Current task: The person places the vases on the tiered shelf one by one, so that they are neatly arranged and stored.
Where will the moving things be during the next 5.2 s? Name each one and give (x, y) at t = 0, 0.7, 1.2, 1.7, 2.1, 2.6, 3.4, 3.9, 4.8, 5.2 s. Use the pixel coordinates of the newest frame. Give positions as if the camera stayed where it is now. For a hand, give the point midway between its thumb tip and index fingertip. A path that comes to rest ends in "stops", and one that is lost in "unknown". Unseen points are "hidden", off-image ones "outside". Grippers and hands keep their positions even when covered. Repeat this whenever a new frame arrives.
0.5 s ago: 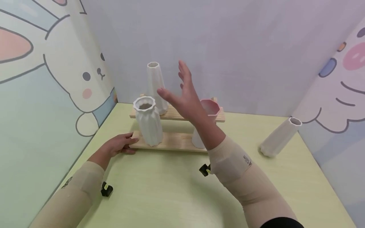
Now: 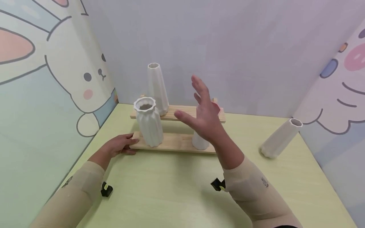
right hand: (185, 92) (218, 106) (230, 117) (251, 120) (284, 114) (299, 115) (290, 120) (291, 120) (291, 121) (285, 120)

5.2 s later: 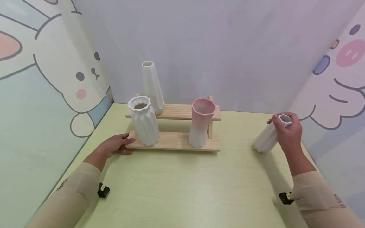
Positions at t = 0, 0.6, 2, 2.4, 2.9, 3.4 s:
tall slim white vase: (271, 134) (254, 128) (237, 105) (235, 96) (227, 88) (215, 83)
right hand: (279, 116) (261, 109) (241, 82) (240, 70) (232, 59) (216, 55)

